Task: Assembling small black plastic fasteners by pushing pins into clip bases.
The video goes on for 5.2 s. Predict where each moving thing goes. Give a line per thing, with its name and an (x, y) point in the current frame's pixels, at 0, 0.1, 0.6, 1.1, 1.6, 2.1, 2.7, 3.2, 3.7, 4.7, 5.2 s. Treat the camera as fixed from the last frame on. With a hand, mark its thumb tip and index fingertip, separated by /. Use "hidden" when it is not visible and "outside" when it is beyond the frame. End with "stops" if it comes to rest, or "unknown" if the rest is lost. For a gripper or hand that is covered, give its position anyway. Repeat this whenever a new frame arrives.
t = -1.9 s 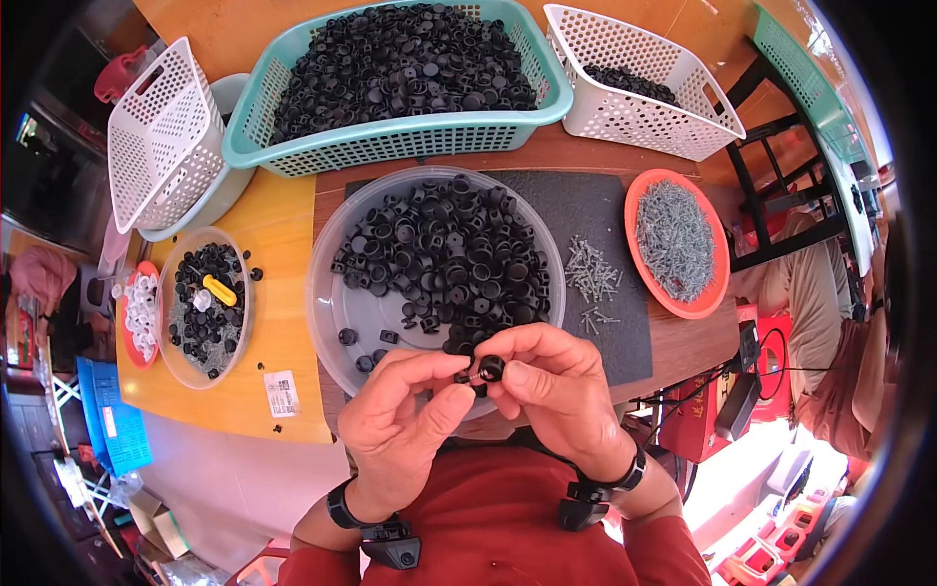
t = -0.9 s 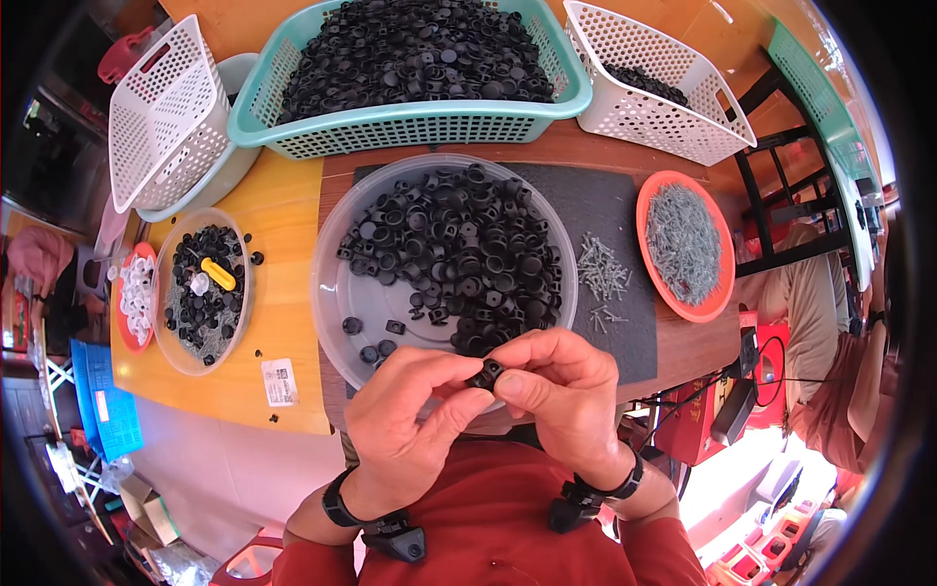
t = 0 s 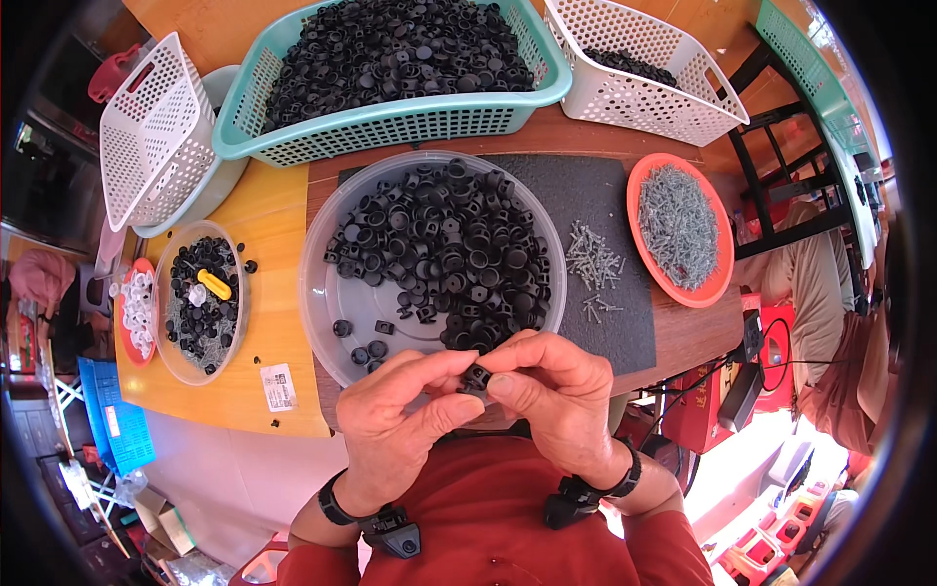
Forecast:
small black plastic clip base: (473, 382) (473, 383) (479, 385) (480, 385) (481, 387) (482, 405) (482, 412) hidden hidden hidden hidden
round black plastic cap: (479, 377) (479, 378) (482, 381) (483, 381) (484, 384) (484, 402) (484, 411) (485, 387) (633, 217) hidden hidden
left hand: (481, 404)/(464, 351) (482, 405)/(467, 353) (482, 407)/(474, 357) (484, 407)/(475, 356) (485, 404)/(481, 362) (499, 437)/(479, 381) (500, 438)/(472, 396) (490, 406)/(483, 361) (350, 327)/(339, 289) (412, 332)/(401, 322) (462, 409)/(432, 378)
right hand: (496, 384)/(486, 366) (493, 386)/(487, 368) (494, 387)/(489, 371) (496, 386)/(490, 368) (497, 386)/(493, 371) (498, 400)/(498, 388) (496, 410)/(498, 398) (486, 417)/(498, 368) (634, 238)/(644, 223) (646, 52)/(651, 35) (510, 387)/(508, 364)

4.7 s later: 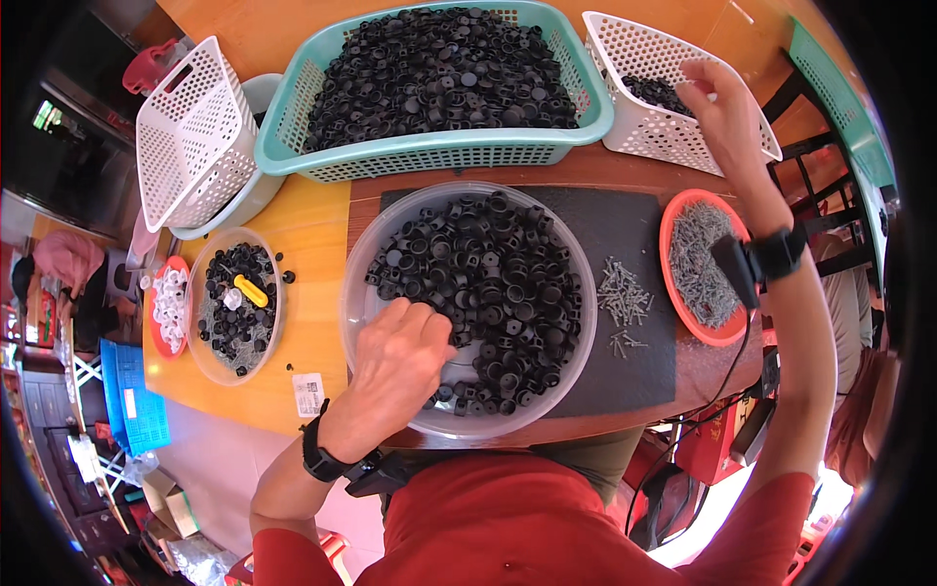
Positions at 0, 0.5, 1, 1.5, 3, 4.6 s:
small black plastic clip base: hidden (482, 421) (497, 429) (488, 411) (507, 414) (388, 368)
small metal spring pin: hidden hidden hidden hidden (523, 417) (402, 368)
left hand: (445, 354)/(436, 344) (489, 433)/(464, 404) (493, 449)/(485, 408) (492, 430)/(485, 400) (501, 429)/(505, 394) (384, 384)/(381, 353)
right hand: (685, 87)/(690, 68) (535, 417)/(535, 396) (512, 441)/(519, 427) (507, 435)/(506, 418) (535, 432)/(539, 430) (464, 361)/(440, 339)

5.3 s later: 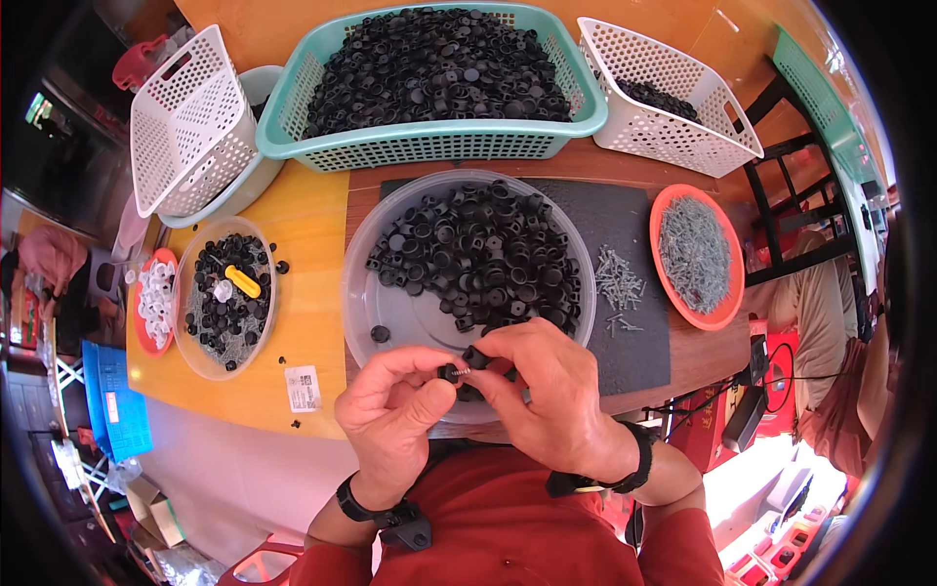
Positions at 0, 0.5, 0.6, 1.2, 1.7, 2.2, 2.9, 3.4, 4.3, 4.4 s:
small black plastic clip base: (447, 374) (481, 384) (484, 383) (508, 384) (506, 386) (506, 393) (512, 398) (515, 398) (523, 395) (523, 395)
small metal spring pin: (461, 374) (495, 385) (499, 383) (519, 383) hidden hidden hidden hidden hidden hidden
round black plastic cap: (476, 357) (502, 370) (513, 375) (527, 378) (521, 381) (518, 389) (518, 392) (519, 394) (527, 392) (527, 392)
left hand: (446, 391)/(437, 355) (482, 398)/(467, 368) (487, 397)/(472, 367) (511, 400)/(494, 370) (518, 404)/(499, 372) (513, 409)/(496, 381) (522, 416)/(507, 375) (526, 413)/(510, 376) (531, 412)/(520, 369) (530, 412)/(519, 368)
right hand: (480, 379)/(490, 350) (510, 386)/(510, 348) (519, 387)/(515, 349) (535, 389)/(529, 352) (532, 392)/(527, 356) (526, 401)/(527, 375) (531, 401)/(528, 381) (532, 401)/(530, 385) (537, 399)/(541, 382) (536, 399)/(541, 382)

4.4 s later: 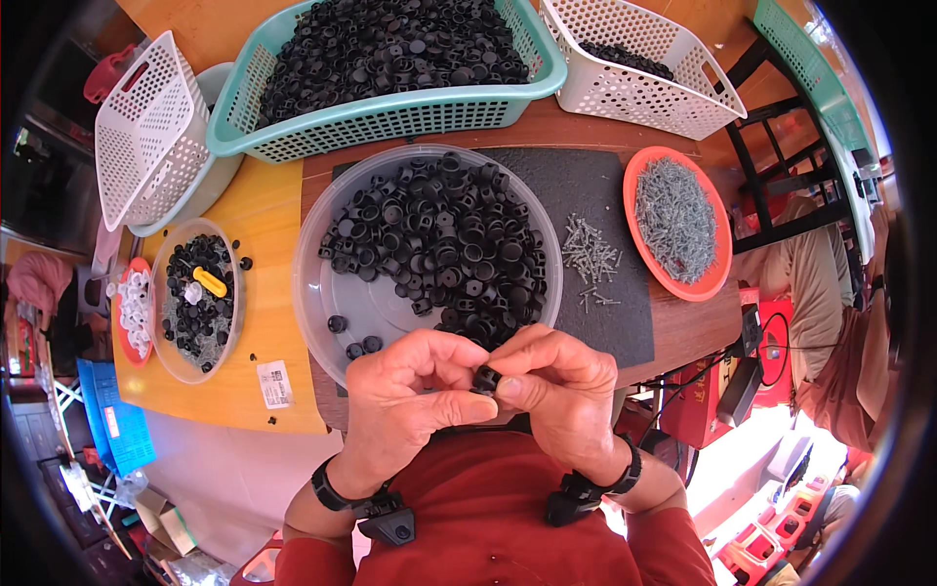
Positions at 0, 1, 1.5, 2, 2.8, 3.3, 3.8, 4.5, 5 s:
small black plastic clip base: (483, 382) (486, 375) (488, 375) (495, 383) (495, 398) hidden hidden hidden hidden
round black plastic cap: (488, 379) (490, 372) (491, 372) (496, 380) (497, 395) (493, 389) (510, 368) hidden hidden
left hand: (492, 400)/(478, 354) (497, 391)/(488, 354) (499, 393)/(487, 356) (507, 404)/(485, 356) (515, 424)/(487, 376) (501, 411)/(490, 361) (489, 375)/(494, 351) (371, 333)/(365, 309) (416, 337)/(422, 309)
right hand: (500, 385)/(501, 368) (503, 376)/(503, 357) (501, 378)/(503, 363) (507, 384)/(514, 375) (507, 395)/(510, 382) (498, 397)/(507, 369) (499, 383)/(515, 351) (663, 53)/(672, 48) (653, 52)/(661, 33)

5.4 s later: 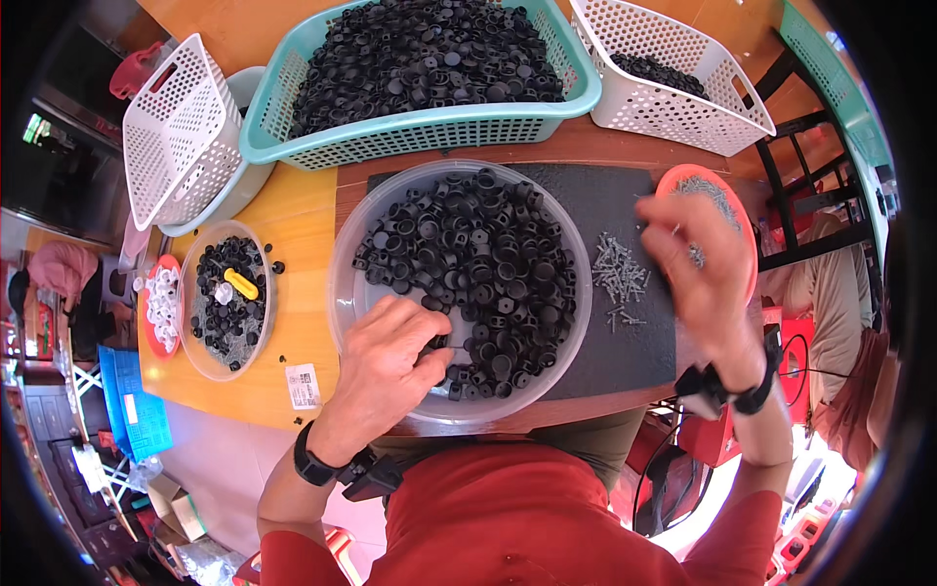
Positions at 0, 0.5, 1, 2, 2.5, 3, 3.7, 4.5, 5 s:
small black plastic clip base: (436, 341) (472, 380) (489, 356) (475, 377) (463, 380) (466, 385) (495, 375) (499, 392) (494, 388)
small metal spring pin: hidden hidden hidden hidden (630, 323) (617, 347) (509, 380) hidden hidden
left hand: (448, 357)/(445, 335) (471, 390)/(465, 363) (476, 384)/(464, 358) (470, 387)/(473, 363) (464, 385)/(453, 367) (467, 392)/(459, 367) (489, 388)/(486, 353) (493, 404)/(496, 375) (500, 407)/(495, 377)
right hand: (655, 242)/(658, 214) (488, 388)/(488, 361) (505, 372)/(502, 349) (502, 407)/(495, 375) (646, 340)/(646, 327) (632, 363)/(638, 358) (524, 395)/(529, 381) (520, 398)/(534, 355) (516, 409)/(522, 377)

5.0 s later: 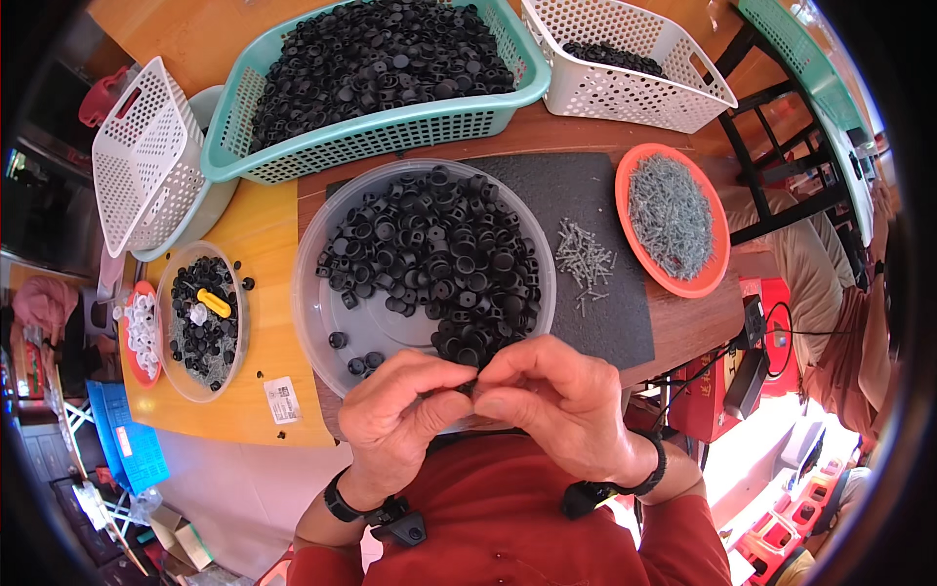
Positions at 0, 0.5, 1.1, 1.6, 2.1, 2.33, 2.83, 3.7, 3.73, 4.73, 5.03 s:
small black plastic clip base: (463, 384) (459, 381) (338, 359) (341, 362) (393, 378) (398, 376) (412, 374) (452, 383) (452, 383) (461, 388) (462, 389)
small metal spring pin: hidden hidden (349, 357) (352, 361) (407, 376) (413, 375) (427, 373) (467, 379) (468, 379) hidden hidden
round black plastic cap: hidden hidden hidden hidden (422, 360) (430, 364) (443, 370) (481, 375) (481, 375) (471, 381) (471, 382)
left hand: (472, 402)/(463, 372) (460, 395)/(456, 365) (322, 364)/(332, 348) (332, 374)/(334, 348) (382, 393)/(383, 359) (389, 394)/(390, 357) (396, 383)/(411, 358) (458, 401)/(438, 368) (458, 401)/(440, 369) (470, 407)/(442, 376) (471, 409)/(442, 375)
right hand: (487, 403)/(490, 370) (488, 385)/(486, 375) (468, 376)/(442, 363) (430, 386)/(422, 373) (435, 377)/(441, 359) (443, 382)/(453, 368) (459, 394)/(453, 357) (496, 375)/(473, 351) (497, 376)/(473, 351) (484, 392)/(470, 363) (486, 393)/(469, 366)

